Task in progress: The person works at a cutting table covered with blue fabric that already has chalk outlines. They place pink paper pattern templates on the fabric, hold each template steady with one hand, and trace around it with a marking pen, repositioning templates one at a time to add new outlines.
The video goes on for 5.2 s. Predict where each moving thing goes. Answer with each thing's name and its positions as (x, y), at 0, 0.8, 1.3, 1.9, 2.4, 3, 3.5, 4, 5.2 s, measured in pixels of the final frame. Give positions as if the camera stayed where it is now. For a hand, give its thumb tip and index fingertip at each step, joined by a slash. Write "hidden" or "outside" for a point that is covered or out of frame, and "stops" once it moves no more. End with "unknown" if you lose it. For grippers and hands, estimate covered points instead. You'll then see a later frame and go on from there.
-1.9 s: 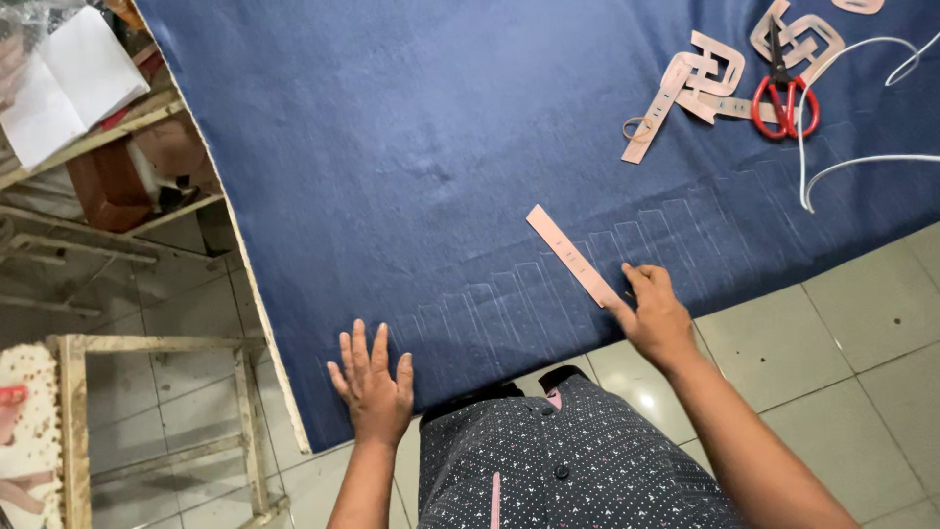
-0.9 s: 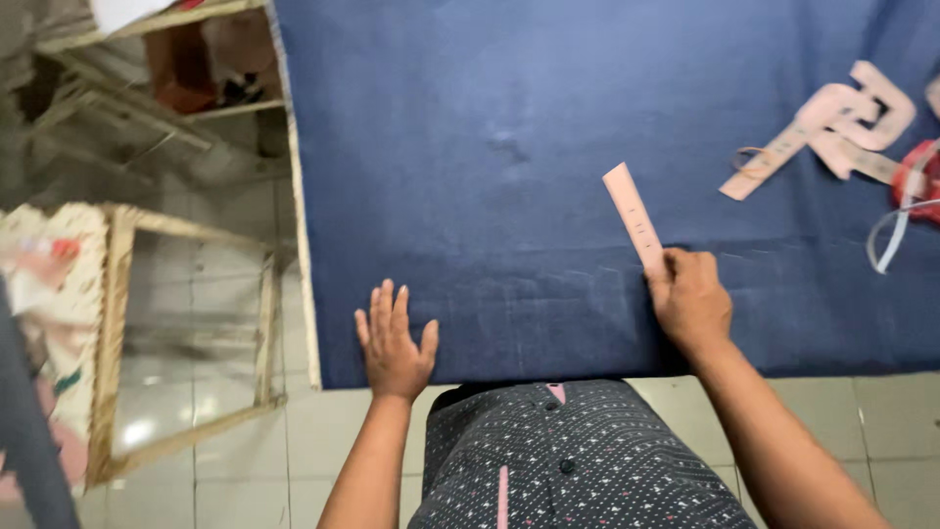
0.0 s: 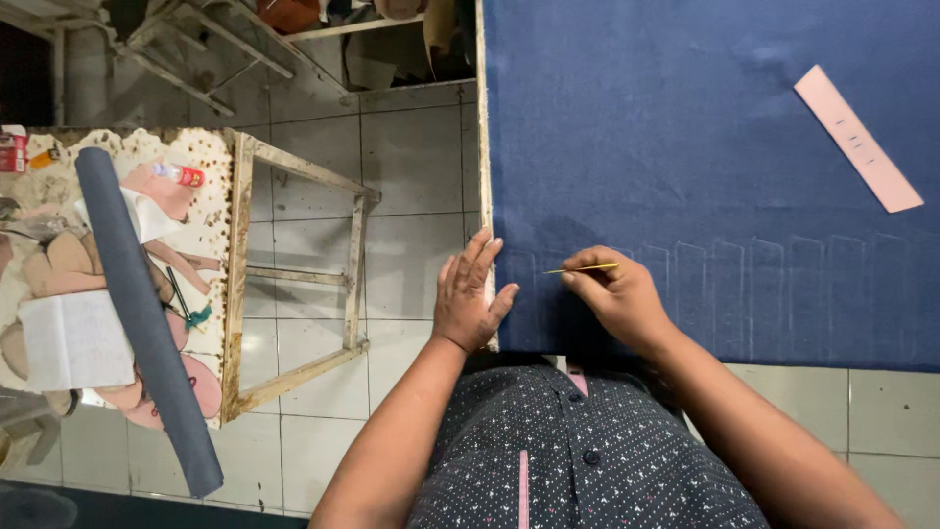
thin gold marking pen: (583, 269) (567, 268) (599, 278) (600, 272) (648, 286) (637, 279) (670, 281) (669, 287) (734, 291)
right hand: (570, 278)/(567, 268) (549, 271)/(553, 266) (574, 275)/(578, 272) (583, 273)/(588, 268) (623, 281)/(629, 278) (617, 277)/(620, 273) (647, 275)/(655, 273) (648, 280)/(654, 279) (710, 281)/(721, 279)

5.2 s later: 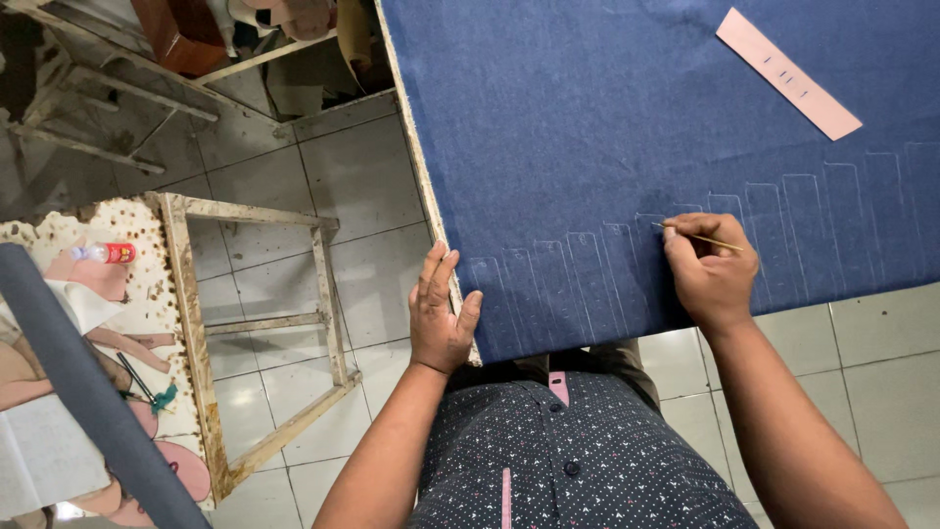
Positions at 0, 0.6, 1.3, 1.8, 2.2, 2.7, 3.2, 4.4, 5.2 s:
thin gold marking pen: (699, 237) (716, 238) (734, 231) (771, 227) (776, 226) (808, 218) (848, 212) (878, 189) (922, 179)
left hand: (479, 295)/(455, 254) (477, 295)/(452, 255) (477, 298)/(450, 257) (475, 299)/(449, 258) (474, 299)/(448, 259) (473, 299)/(448, 259) (473, 301)/(446, 261) (458, 299)/(426, 288) (454, 297)/(425, 289)
right hand: (673, 232)/(684, 228) (686, 232)/(695, 229) (710, 227)/(716, 224) (739, 215)/(753, 214) (746, 217)/(758, 217) (776, 204)/(789, 211) (815, 199)/(832, 201) (843, 185)/(858, 181) (886, 176)/(900, 170)

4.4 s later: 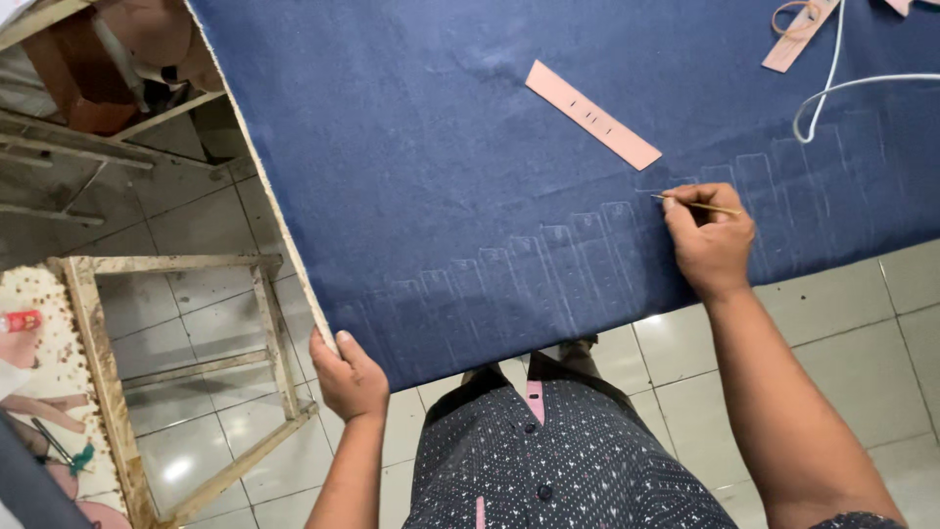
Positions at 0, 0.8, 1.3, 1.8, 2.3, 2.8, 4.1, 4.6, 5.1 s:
thin gold marking pen: (698, 204) (732, 194) (732, 194) (766, 187) (793, 184) (804, 175) (873, 151) (887, 149) (809, 215)
right hand: (671, 202)/(682, 198) (703, 192)/(714, 186) (705, 193)/(710, 188) (738, 183)/(748, 180) (759, 178)/(770, 177) (777, 168)/(789, 166) (842, 141)/(852, 147) (854, 141)/(868, 142) (806, 225)/(801, 212)

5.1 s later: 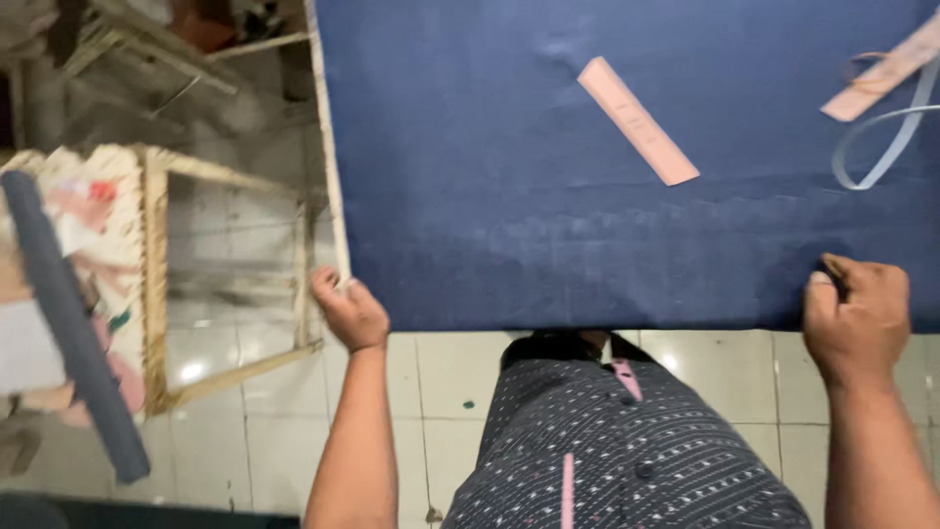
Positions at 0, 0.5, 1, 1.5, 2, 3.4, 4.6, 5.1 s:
thin gold marking pen: (834, 273) (835, 269) (836, 272) (838, 275) (845, 277) (868, 284) outside outside
left hand: (350, 274)/(325, 258) (408, 300)/(399, 280) (460, 294)/(454, 266) (521, 281)/(517, 259) (599, 278)/(595, 252) (781, 292)/(803, 255) (868, 277)/(879, 253) (869, 276)/(878, 253)
right hand: (828, 282)/(827, 269) (817, 271)/(829, 257) (818, 277)/(831, 271) (818, 279)/(835, 268) (826, 284)/(832, 266) (851, 294)/(841, 280) outside outside

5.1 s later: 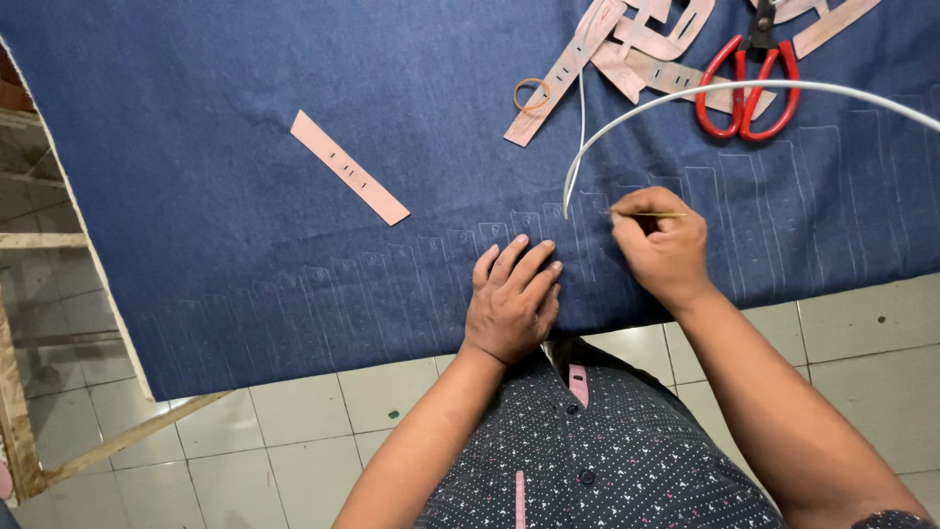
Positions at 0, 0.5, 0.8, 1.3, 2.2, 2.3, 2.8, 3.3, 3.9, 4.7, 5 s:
thin gold marking pen: (646, 215) (680, 204) (681, 206) (715, 199) (765, 193) (768, 190) (753, 188) (839, 199) (805, 171) (837, 166) (830, 161)
left hand: (555, 289)/(557, 266) (553, 287)/(555, 267) (554, 288)/(556, 268) (554, 286)/(556, 267) (555, 286)/(557, 266) (555, 285)/(557, 266) (557, 283)/(560, 266) (579, 281)/(574, 265) (701, 245)/(721, 192) stops
right hand: (623, 215)/(624, 211) (652, 204)/(655, 195) (655, 206)/(656, 199) (684, 197)/(692, 191) (730, 186)/(741, 183) (734, 182)/(745, 176) (724, 183)/(729, 180) (806, 187)/(809, 182) (767, 168)/(772, 161) (792, 161)/(797, 156) (794, 156)/(799, 151)

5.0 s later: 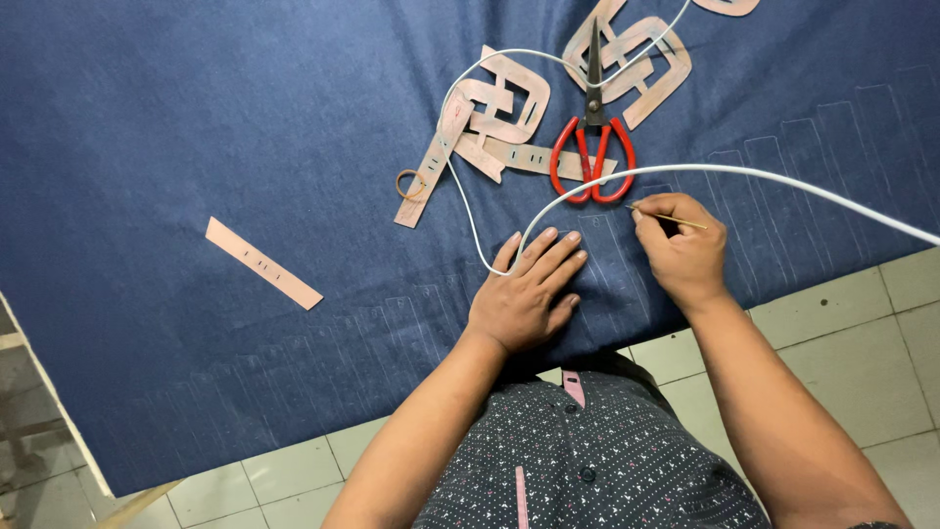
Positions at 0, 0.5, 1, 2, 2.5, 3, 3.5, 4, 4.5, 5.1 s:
thin gold marking pen: (668, 217) (695, 212) (707, 203) (741, 184) (780, 168) (811, 167) (831, 154) (864, 143) (860, 138) (901, 126)
right hand: (640, 215)/(644, 210) (658, 208)/(662, 205) (673, 199)/(675, 194) (710, 178)/(712, 171) (746, 162)/(749, 159) (771, 159)/(775, 154) (794, 148)/(799, 144) (825, 135)/(834, 132) (824, 132)/(828, 129) (860, 116)/(864, 121)

